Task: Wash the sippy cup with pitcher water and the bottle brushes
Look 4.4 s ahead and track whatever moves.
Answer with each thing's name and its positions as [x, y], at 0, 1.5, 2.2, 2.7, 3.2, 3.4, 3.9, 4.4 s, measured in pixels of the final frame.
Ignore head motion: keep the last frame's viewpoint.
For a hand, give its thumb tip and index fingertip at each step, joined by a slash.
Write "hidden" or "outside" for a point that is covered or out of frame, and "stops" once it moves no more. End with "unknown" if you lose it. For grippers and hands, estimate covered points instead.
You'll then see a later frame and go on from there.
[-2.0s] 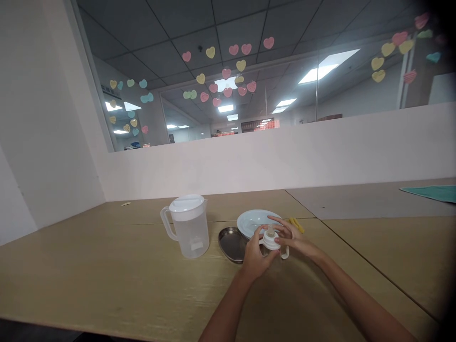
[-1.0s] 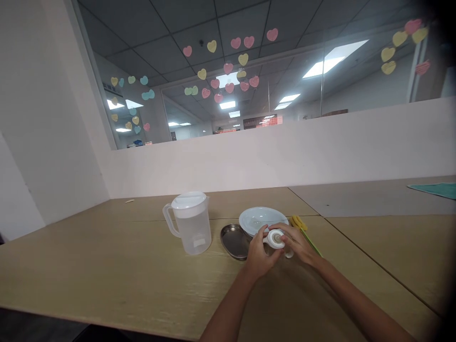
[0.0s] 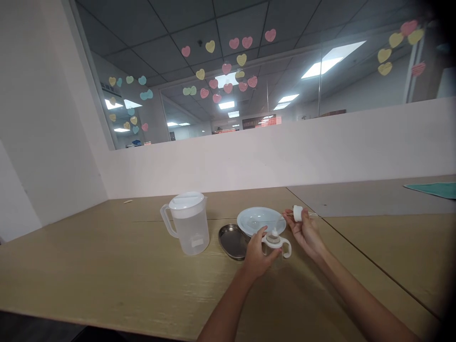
white screw-on collar ring: [298, 214] [279, 223] [281, 227] [291, 222] [294, 223] [291, 225] [295, 223] [292, 227]
right hand: [304, 207]/[294, 210] [282, 216]/[275, 218] [278, 220]/[279, 222] [283, 219]/[286, 218] [282, 218]/[286, 222] [280, 219]/[284, 223] [284, 218]/[285, 220] [281, 220]/[281, 218]

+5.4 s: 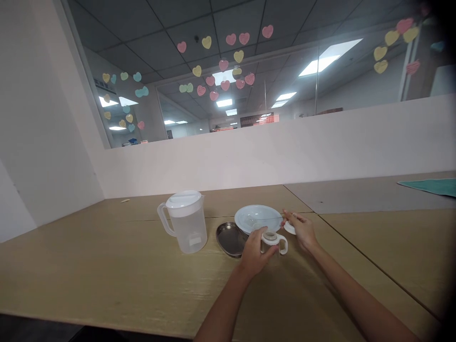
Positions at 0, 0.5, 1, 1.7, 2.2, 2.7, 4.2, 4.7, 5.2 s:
translucent plastic pitcher with white lid: [187, 221] [187, 221] [187, 221] [187, 221] [187, 221] [187, 221] [187, 221] [186, 221] [205, 213]
white screw-on collar ring: [290, 228] [287, 224] [279, 224] [285, 229] [287, 229] [287, 232] [257, 228] stops
left hand: [277, 248]/[270, 228] [278, 248]/[269, 228] [277, 248]/[270, 228] [277, 248]/[269, 228] [277, 248]/[269, 228] [277, 247]/[268, 227] [238, 224]/[231, 215] [203, 221]/[171, 228] [213, 222]/[196, 214]
right hand: [284, 212]/[282, 214] [288, 217]/[282, 210] [278, 217]/[277, 210] [280, 214]/[284, 217] [286, 214]/[283, 219] [280, 217]/[276, 217] [278, 218]/[274, 222] [278, 224]/[278, 239] [276, 225]/[277, 240]

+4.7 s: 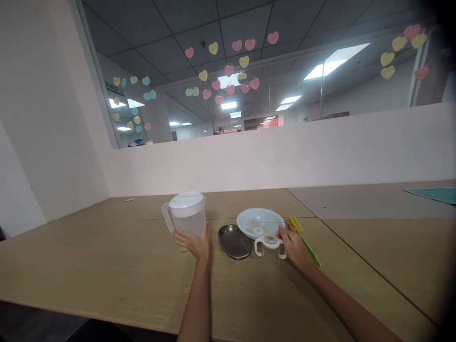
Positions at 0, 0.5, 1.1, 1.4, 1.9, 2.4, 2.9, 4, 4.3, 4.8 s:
translucent plastic pitcher with white lid: [190, 220] [207, 214] [220, 215] [228, 209] [238, 216] [209, 210] [205, 217] [200, 219] stops
yellow sponge bottle brush with green handle: [301, 235] [301, 235] [301, 235] [301, 235] [301, 235] [301, 235] [301, 235] [299, 229] [303, 224] [288, 204]
thin straw with white weighted end: hidden hidden hidden hidden hidden hidden hidden hidden [257, 228] [257, 217]
left hand: [206, 222]/[175, 227] [215, 223]/[199, 215] [222, 228]/[219, 216] [230, 227]/[212, 214] [235, 229]/[227, 216] [223, 221]/[195, 218] [219, 222]/[190, 223] [258, 227]/[255, 230] [256, 228]/[253, 226] [255, 207]/[256, 203]
right hand: [279, 228]/[279, 242] [278, 228]/[279, 243] [276, 231]/[281, 245] [277, 230]/[281, 244] [277, 230]/[280, 244] [277, 232]/[279, 240] [278, 230]/[280, 239] [299, 239]/[299, 242] [302, 236]/[298, 236] [298, 227]/[287, 216]

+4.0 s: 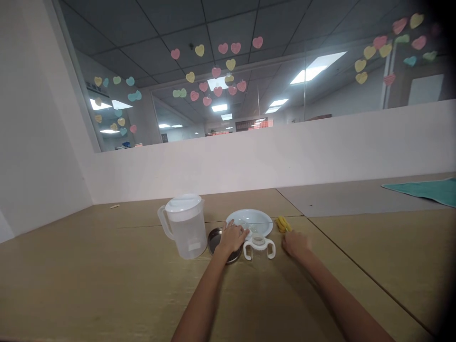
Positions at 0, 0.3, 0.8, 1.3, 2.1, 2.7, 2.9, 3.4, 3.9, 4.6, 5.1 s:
yellow sponge bottle brush with green handle: [286, 230] [290, 224] [274, 206] [259, 213] [255, 215] [258, 216] [260, 218] [262, 217] [261, 216] [258, 220] [260, 213]
thin straw with white weighted end: hidden [246, 230] [249, 216] [247, 210] [242, 195] [218, 233] [219, 234] stops
clear plastic dome cap: hidden hidden hidden hidden hidden hidden hidden [242, 225] [240, 215] [236, 205] [238, 203]
left hand: [247, 229]/[245, 232] [246, 231]/[243, 229] [244, 209]/[245, 205] [244, 206]/[236, 196] [238, 195]/[230, 189] [222, 221]/[220, 217] unknown
right hand: [288, 239]/[287, 242] [290, 236]/[286, 236] [286, 228]/[276, 217] [276, 230]/[265, 224] [276, 232]/[270, 234] [279, 232]/[273, 233] [280, 232]/[274, 234] [279, 231]/[274, 233] [279, 231]/[273, 234] [279, 233]/[275, 236] [283, 232]/[276, 233]

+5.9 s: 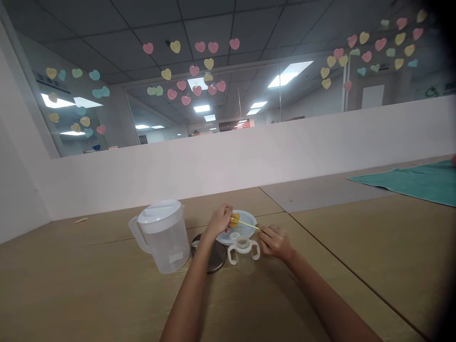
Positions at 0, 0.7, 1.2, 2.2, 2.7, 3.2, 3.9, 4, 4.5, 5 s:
yellow sponge bottle brush with green handle: [242, 223] [248, 210] [248, 213] [249, 213] [249, 212] [249, 215] [248, 214] [249, 214] [246, 212] [246, 211]
clear plastic dome cap: [229, 219] [205, 226] [207, 242] stops
clear silicone nipple: hidden hidden hidden hidden hidden [234, 228] [231, 221] [228, 217] [223, 206] [222, 205]
left hand: [234, 207]/[235, 211] [207, 232]/[210, 214] [209, 248]/[212, 232] [240, 232]/[242, 232] [236, 227]/[237, 224] [237, 231]/[236, 228] [232, 222]/[233, 219] [230, 217]/[231, 215] [223, 206]/[220, 202] [226, 204]/[220, 199]
right hand: [263, 235]/[260, 238] [269, 227]/[263, 229] [267, 227]/[263, 231] [268, 227]/[264, 230] [268, 227]/[264, 231] [267, 228]/[263, 231] stops

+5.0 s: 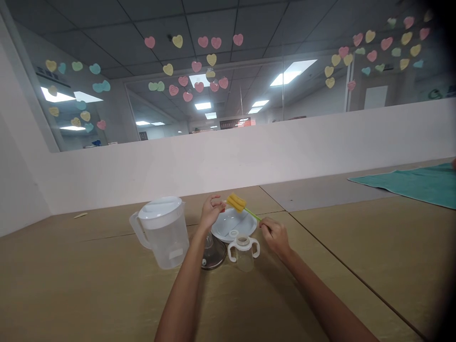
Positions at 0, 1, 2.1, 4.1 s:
clear silicone nipple: [222, 203] [219, 205] [210, 238] hidden
left hand: [226, 203]/[220, 197] [215, 206]/[220, 201] [212, 241]/[206, 236] [235, 235]/[238, 235]

